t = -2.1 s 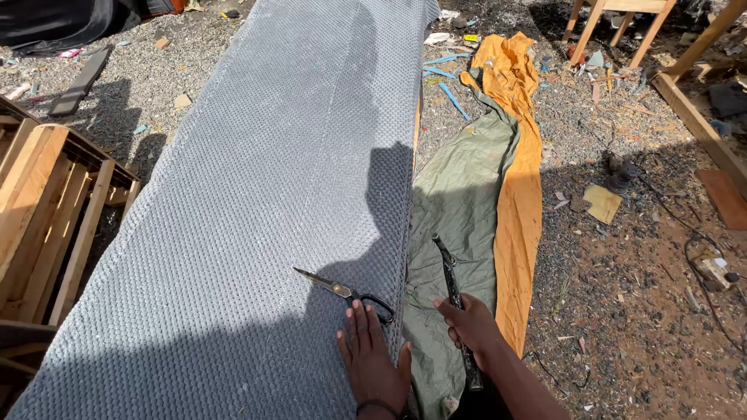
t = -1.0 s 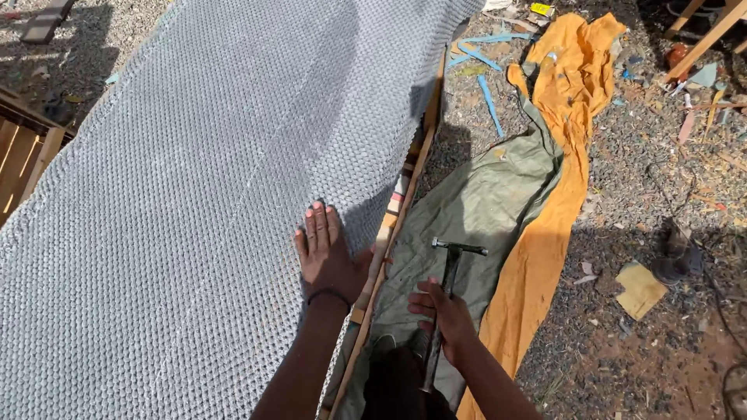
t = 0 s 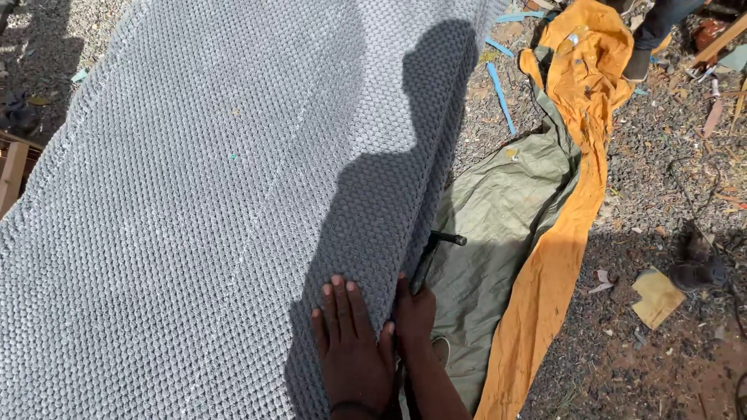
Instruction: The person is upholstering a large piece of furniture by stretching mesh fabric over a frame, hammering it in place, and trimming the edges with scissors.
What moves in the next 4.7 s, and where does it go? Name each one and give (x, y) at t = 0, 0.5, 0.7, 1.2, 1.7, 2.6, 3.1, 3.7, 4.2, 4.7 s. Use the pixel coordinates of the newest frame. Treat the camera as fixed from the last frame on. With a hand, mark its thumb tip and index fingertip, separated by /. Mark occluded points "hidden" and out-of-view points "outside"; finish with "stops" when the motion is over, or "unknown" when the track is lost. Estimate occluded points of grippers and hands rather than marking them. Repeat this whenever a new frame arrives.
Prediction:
black metal hammer: (419, 278) (416, 274) (419, 272) (418, 265) (458, 291) (479, 295) (440, 307) (427, 287) (433, 265) (417, 282)
left hand: (387, 322)/(350, 284) (352, 219)/(318, 187) (377, 241)/(348, 205) (407, 258)/(363, 217) (410, 281)/(366, 249) (411, 298)/(382, 249) (417, 275)/(389, 231) (388, 282)/(354, 243) (317, 342)/(262, 329) (396, 304)/(353, 267)
right hand: (403, 275)/(399, 287) (405, 271)/(401, 286) (410, 250)/(408, 266) (424, 244)/(422, 257) (433, 282)/(438, 287) (465, 318)/(471, 320) (414, 334)/(416, 312) outside/(398, 401) (397, 377)/(400, 362) (341, 360)/(345, 353)

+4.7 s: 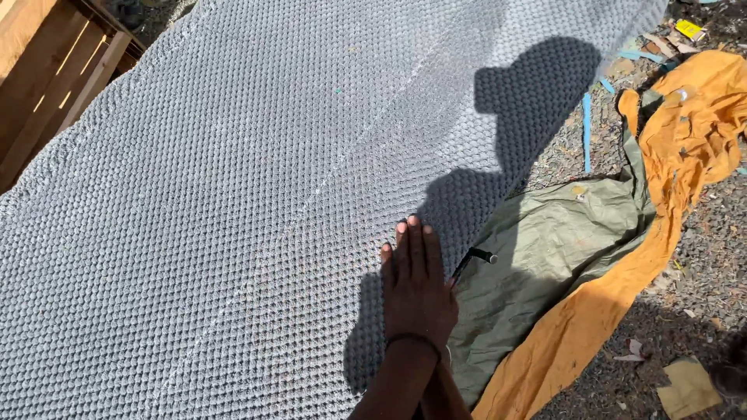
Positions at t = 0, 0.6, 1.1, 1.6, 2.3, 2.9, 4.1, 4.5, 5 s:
black metal hammer: (456, 275) (450, 296) (463, 318) (477, 342) (572, 402) (442, 328) (435, 300) (442, 305) (443, 326)
left hand: (452, 281)/(427, 227) (433, 274)/(431, 220) (432, 276)/(435, 217) (431, 277)/(438, 216) (431, 278)/(437, 221) (416, 273)/(436, 223) (380, 292)/(358, 250) (411, 332)/(400, 280) (411, 327)/(409, 273)
right hand: (358, 324)/(363, 318) (444, 282)/(434, 291) unknown

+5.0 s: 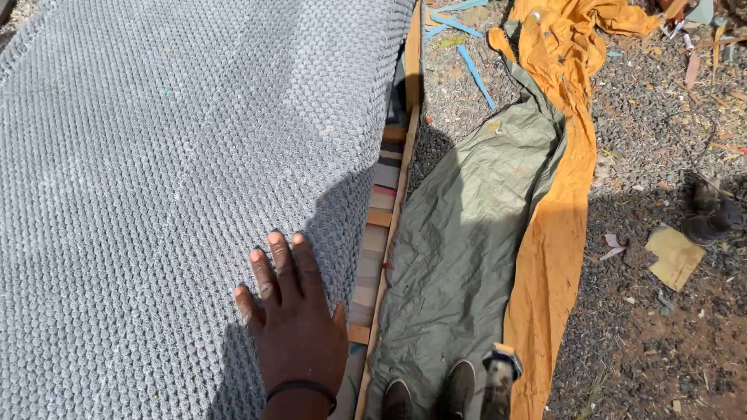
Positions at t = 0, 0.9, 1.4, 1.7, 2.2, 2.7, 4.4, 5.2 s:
black metal hammer: (383, 290) (399, 334) (411, 345) (378, 327) (368, 289) (362, 303) hidden (459, 392)
left hand: (346, 307)/(300, 240) (344, 307)/(308, 240) (343, 307)/(309, 242) (340, 311)/(304, 244) (349, 299)/(297, 245) (285, 369)/(252, 320) (338, 362)/(281, 297) (335, 366)/(284, 300)

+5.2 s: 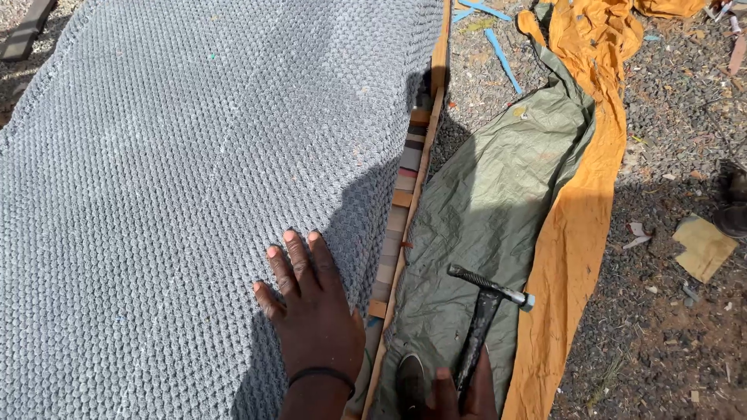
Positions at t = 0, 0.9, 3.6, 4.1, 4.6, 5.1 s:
black metal hammer: (474, 341) (394, 284) (423, 348) (405, 355) (440, 367) (373, 383)
left hand: (360, 308)/(318, 238) (372, 295)/(313, 239) (324, 331)/(303, 260) (331, 331)/(307, 261) (320, 327)/(308, 261) (332, 333)/(298, 273)
right hand: (428, 375)/(459, 349) (374, 337)/(375, 326) (451, 395)/(441, 355) (403, 410)/(419, 353) (421, 412)/(446, 371) (352, 412)/(354, 393)

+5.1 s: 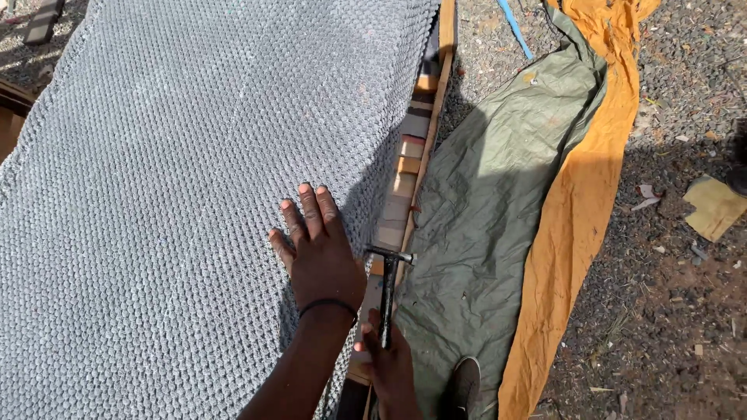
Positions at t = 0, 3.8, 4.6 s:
black metal hammer: (386, 303) hidden outside
left hand: (350, 253)/(320, 193) outside outside

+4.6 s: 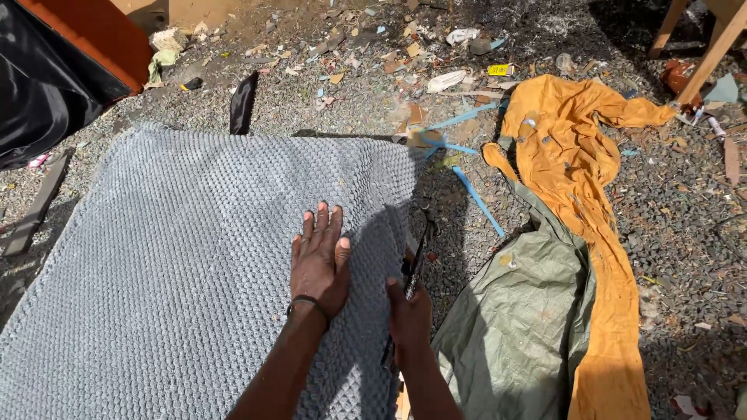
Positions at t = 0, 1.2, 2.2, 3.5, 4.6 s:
black metal hammer: (413, 271) (467, 256) outside outside hidden
left hand: (345, 240)/(337, 208) (361, 218)/(349, 176) outside outside unknown
right hand: (391, 277)/(394, 271) (466, 299)/(478, 297) outside outside outside

